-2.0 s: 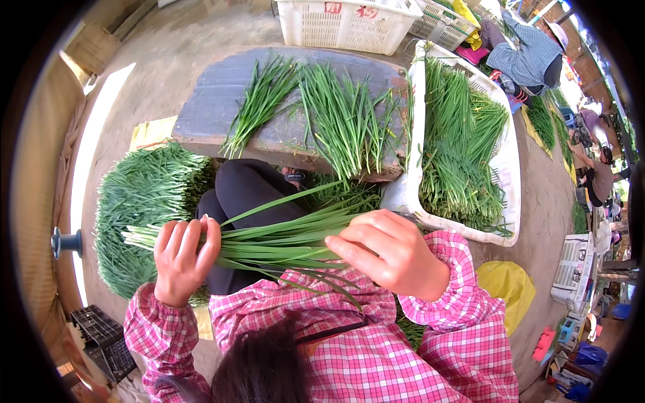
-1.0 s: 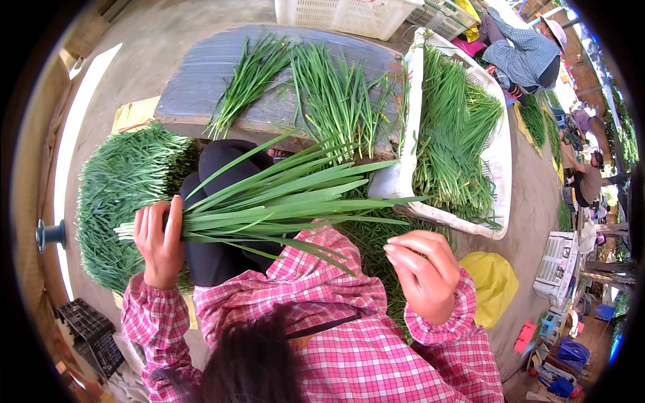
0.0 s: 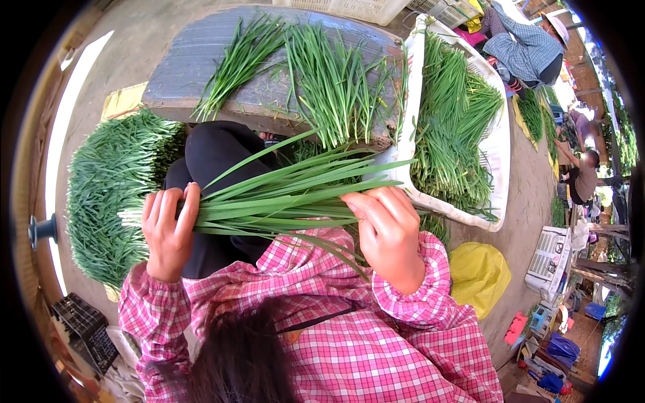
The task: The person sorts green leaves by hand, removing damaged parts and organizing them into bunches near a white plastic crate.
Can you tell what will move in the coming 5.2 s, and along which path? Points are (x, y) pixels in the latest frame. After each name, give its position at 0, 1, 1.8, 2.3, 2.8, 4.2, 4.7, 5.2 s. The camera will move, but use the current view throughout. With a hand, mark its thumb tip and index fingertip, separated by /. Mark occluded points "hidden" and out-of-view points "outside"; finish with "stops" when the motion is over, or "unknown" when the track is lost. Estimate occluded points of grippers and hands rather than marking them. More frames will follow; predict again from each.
bunch of green chives: (260, 201) (263, 226) (97, 109) (150, 58) (237, 57) (230, 65) stops
left hand: (189, 208)/(194, 184) (188, 215)/(199, 204) (129, 159)/(120, 152) (168, 75)/(163, 73) (235, 89)/(205, 71) (232, 89)/(225, 78) (231, 94)/(227, 81) (238, 93)/(235, 80)
right hand: (363, 208)/(353, 202) (382, 208)/(378, 200) (451, 188)/(454, 182) (382, 194)/(382, 193) (361, 191)/(360, 187) (334, 135)/(361, 128) (337, 134)/(343, 127) (341, 121)/(350, 124)

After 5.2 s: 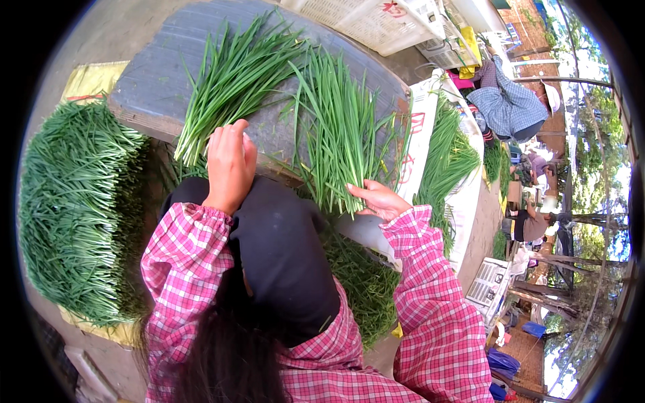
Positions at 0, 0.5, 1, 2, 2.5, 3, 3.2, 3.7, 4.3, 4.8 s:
bunch of green chives: (341, 136) (345, 137) (349, 137) (445, 144) (505, 177) (438, 175) (370, 165) (353, 183) (346, 190) (343, 195)
left hand: (245, 139)/(246, 123) (338, 182)/(338, 172) (357, 195)/(362, 200) (331, 193)/(328, 197) (339, 207)/(324, 194) (391, 234)/(373, 186) (388, 240)/(364, 187) (395, 255)/(383, 199) (377, 220)/(367, 187) (372, 219)/(368, 188)
right hand: (348, 188)/(350, 184) (348, 196)/(355, 194) (360, 184)/(358, 189) (473, 194)/(462, 195) (483, 244)/(476, 232) (394, 260)/(410, 245) (378, 260)/(394, 245) (376, 257)/(391, 242) (367, 259)/(384, 248) (368, 260)/(385, 249)

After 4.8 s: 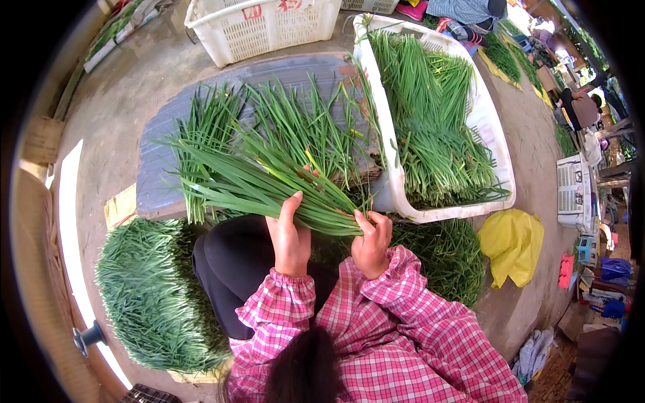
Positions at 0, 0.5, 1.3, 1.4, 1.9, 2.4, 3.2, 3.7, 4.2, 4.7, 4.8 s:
bunch of green chives: (277, 187) (277, 193) (275, 190) (276, 191) (275, 189) (278, 187) (283, 187) (284, 184) (289, 203) (280, 198) (279, 199)
left hand: (298, 193)/(292, 170) (292, 193)/(285, 180) (293, 189)/(282, 178) (294, 189)/(285, 177) (301, 188)/(291, 173) (303, 190)/(294, 171) (296, 191)/(292, 175) (305, 197)/(307, 179) (285, 186)/(288, 180) (275, 184)/(278, 177) (274, 185)/(277, 177)
right hand: (363, 228)/(357, 210) (362, 229)/(355, 212) (358, 231)/(354, 214) (360, 232)/(355, 214) (359, 234)/(355, 218) (358, 236)/(355, 221) (346, 243)/(365, 216) (356, 216)/(354, 203) (406, 240)/(399, 214) (525, 239)/(533, 226) (533, 240)/(540, 229)

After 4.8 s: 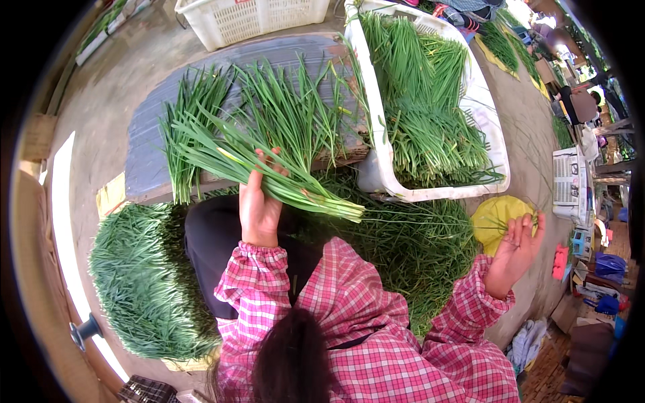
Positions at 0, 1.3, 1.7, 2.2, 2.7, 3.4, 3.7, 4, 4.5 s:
bunch of green chives: (264, 173) (270, 160) (268, 165) (262, 164) (288, 158) (282, 164) (268, 173) (277, 167) (280, 164)
chive stalk with yellowed leaf: hidden (317, 183) (366, 159) (412, 169) (325, 149) (437, 203) (470, 229) (403, 181) (380, 127)
left hand: (259, 158)/(262, 151) (285, 165)/(290, 155) (287, 162)/(291, 153) (278, 160)/(279, 155) (316, 171)/(319, 170) (300, 163)/(305, 165) (273, 160)/(278, 156) (304, 177)/(305, 152) (310, 194)/(315, 157)
right hand: (529, 223)/(537, 212) (330, 209)/(334, 203) (355, 204)/(353, 204) (395, 206)/(394, 197) (328, 195)/(335, 190) (409, 227)/(408, 228) (445, 239)/(441, 236) (379, 203)/(382, 180) (356, 179)/(353, 165)

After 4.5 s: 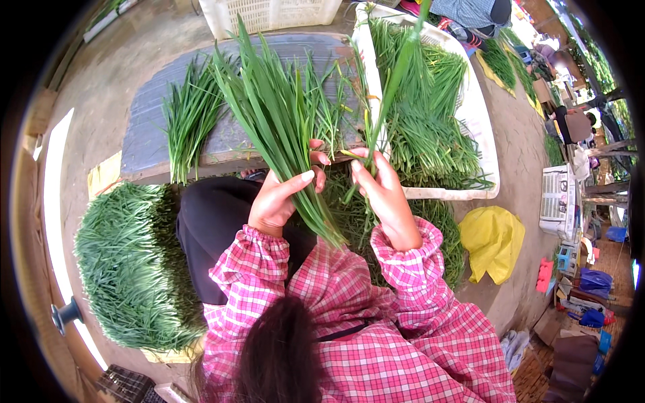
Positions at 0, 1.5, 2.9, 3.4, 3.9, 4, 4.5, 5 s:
bunch of green chives: (284, 146) (274, 155) (277, 161) (279, 164) (278, 164) (280, 165) (267, 162) (280, 133)
left hand: (312, 176)/(317, 144) (277, 148)/(293, 136) (267, 144)/(284, 130) (265, 142)/(283, 136) (261, 141)/(278, 136) (258, 142)/(275, 135) (262, 144)/(277, 137) (308, 177)/(326, 170)
right hand: (355, 167)/(352, 154) (365, 232)/(368, 228) (362, 227)/(365, 219) (379, 230)/(383, 224) (395, 239)/(399, 234) (403, 239)/(405, 235) (449, 242)/(452, 228) (342, 124)/(340, 117)

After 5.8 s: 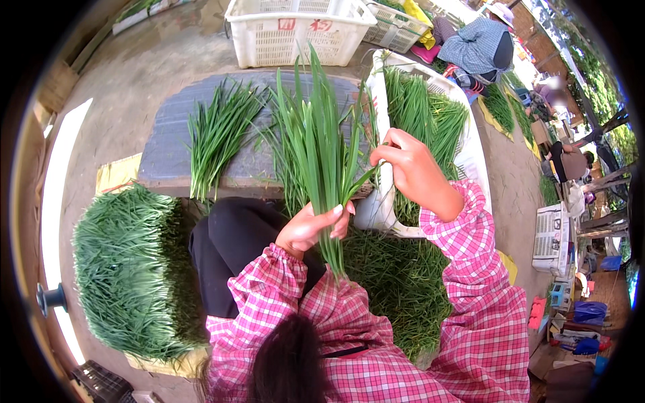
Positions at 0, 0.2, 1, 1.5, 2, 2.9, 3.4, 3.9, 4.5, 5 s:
bunch of green chives: (322, 166) (325, 170) (331, 169) (304, 161) (349, 155) (379, 168) (383, 167) (381, 178) (381, 181) (384, 176)
left hand: (341, 208)/(352, 211) (342, 208)/(354, 212) (348, 211)/(355, 217) (335, 190)/(340, 186) (354, 203)/(354, 201) (347, 214)/(351, 197) (334, 210)/(340, 188) stops
right hand: (400, 161)/(383, 160) (405, 158)/(393, 154) (374, 215)/(374, 211) (410, 170)/(410, 162) (376, 162)/(378, 144) (391, 179)/(399, 166) (415, 193)/(414, 183) (427, 211)/(413, 199) (446, 201)/(439, 195) (423, 214)/(425, 197)

